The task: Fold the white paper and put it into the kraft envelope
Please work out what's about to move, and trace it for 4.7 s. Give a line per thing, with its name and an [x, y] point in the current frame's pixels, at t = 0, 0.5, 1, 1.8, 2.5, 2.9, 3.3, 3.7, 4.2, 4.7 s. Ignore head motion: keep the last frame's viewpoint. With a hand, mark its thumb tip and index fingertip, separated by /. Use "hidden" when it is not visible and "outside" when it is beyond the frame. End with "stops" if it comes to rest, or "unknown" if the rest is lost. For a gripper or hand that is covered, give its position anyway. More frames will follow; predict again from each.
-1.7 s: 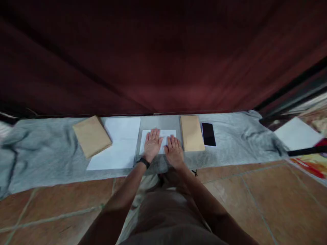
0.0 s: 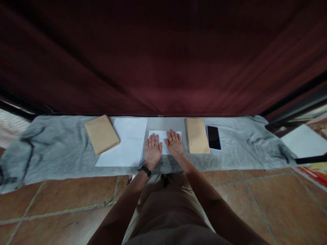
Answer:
left hand: [161, 144]/[157, 136] [161, 144]/[157, 135] [161, 144]/[157, 135] [161, 144]/[157, 136] [170, 142]/[170, 135] [163, 139]/[161, 132] [160, 146]/[155, 138] stops
right hand: [166, 140]/[168, 132] [170, 143]/[176, 135] [173, 150]/[180, 141] [168, 150]/[170, 140] [170, 150]/[170, 141] [169, 149]/[171, 140] [169, 149]/[171, 140] [164, 143]/[165, 135] [170, 138]/[173, 130] [173, 147]/[180, 139]

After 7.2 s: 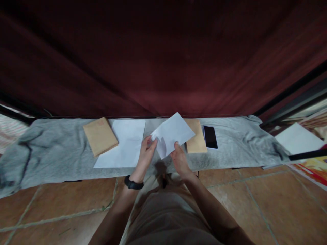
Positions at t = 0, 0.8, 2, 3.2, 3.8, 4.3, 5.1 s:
folded white paper: [172, 135] [166, 145] stops
left hand: [156, 140]/[153, 137] [152, 151]/[149, 142] [170, 143]/[167, 135] [158, 149]/[154, 141] [158, 149]/[154, 141] [159, 149]/[154, 141] [160, 153]/[158, 143]
right hand: [176, 142]/[169, 141] [171, 156]/[167, 159] [173, 155]/[172, 146] [163, 145]/[165, 137] [170, 146]/[176, 137] [172, 158]/[178, 147] [175, 167]/[181, 154]

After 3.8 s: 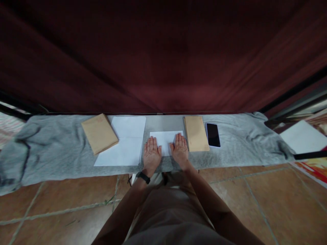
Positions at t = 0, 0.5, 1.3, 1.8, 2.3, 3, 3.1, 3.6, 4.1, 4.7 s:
left hand: [160, 148]/[155, 138] [160, 147]/[155, 138] [161, 151]/[159, 141] [175, 154]/[174, 144] [162, 152]/[159, 142] [159, 153]/[156, 143] [159, 153]/[156, 144] unknown
right hand: [171, 144]/[177, 135] [173, 156]/[180, 145] [177, 165]/[183, 153] [177, 165]/[183, 153] [176, 165]/[183, 153] [164, 147]/[166, 139] [164, 146]/[166, 138] [168, 139]/[169, 132] [171, 146]/[177, 137] [173, 157]/[179, 146]

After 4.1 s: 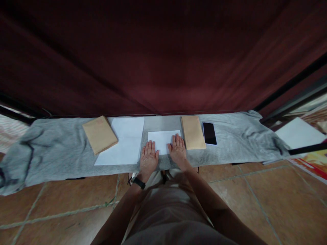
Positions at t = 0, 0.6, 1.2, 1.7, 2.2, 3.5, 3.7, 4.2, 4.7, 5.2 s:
folded white paper: [165, 142] [165, 142] [164, 142] [165, 142] [164, 142] [165, 142] [165, 142] [165, 142] [164, 141] [155, 131]
left hand: [158, 152]/[154, 143] [158, 152]/[154, 143] [170, 147]/[169, 138] [166, 139]/[163, 131] [161, 142]/[155, 134] [156, 162]/[150, 151] [163, 162]/[162, 150] [165, 162]/[165, 153] [163, 162]/[163, 151] [149, 146]/[143, 136]
right hand: [169, 145]/[174, 136] [171, 156]/[177, 145] [172, 158]/[176, 147] [172, 157]/[176, 147] [172, 158]/[176, 147] [177, 163]/[180, 152] [177, 157]/[177, 151] [166, 136]/[165, 132] [164, 132]/[163, 133] [165, 127]/[164, 128]

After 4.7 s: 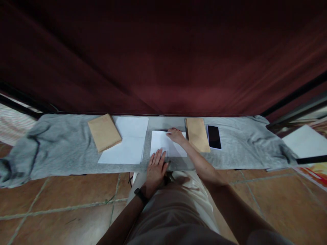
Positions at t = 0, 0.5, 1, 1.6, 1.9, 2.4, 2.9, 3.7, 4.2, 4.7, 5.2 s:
folded white paper: [168, 143] [160, 133] [167, 150] [168, 150] [167, 146] [167, 144] stops
left hand: [166, 164]/[166, 153] [153, 147]/[147, 137] [155, 166]/[164, 159] [157, 167]/[164, 162] [158, 157]/[159, 157] [157, 149]/[156, 152] [158, 150]/[155, 154] [157, 148]/[155, 153] [157, 147]/[155, 152] [157, 147]/[155, 152] [160, 148]/[159, 142]
right hand: [168, 134]/[166, 134] [170, 129]/[169, 130] [178, 163]/[172, 156] [178, 163]/[172, 159] [177, 153]/[176, 153] [177, 148]/[178, 142] [177, 146]/[179, 140] [177, 142]/[178, 137] [176, 145]/[176, 140] [169, 149]/[168, 143] [169, 149]/[168, 143]

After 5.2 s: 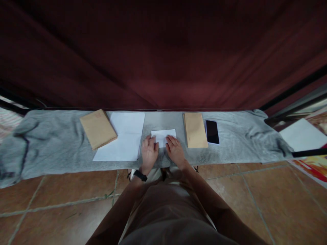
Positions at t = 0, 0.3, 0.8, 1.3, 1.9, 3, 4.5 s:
left hand: [157, 144]/[156, 138] [164, 144]/[166, 136] [161, 142]/[158, 133] [159, 144]/[158, 134] [160, 142]/[157, 133] [166, 139]/[165, 131] unknown
right hand: [167, 145]/[165, 139] [168, 145]/[165, 138] [169, 145]/[165, 138] [155, 137]/[153, 132] [165, 141]/[167, 132] [170, 142]/[173, 134] [165, 140]/[168, 131]

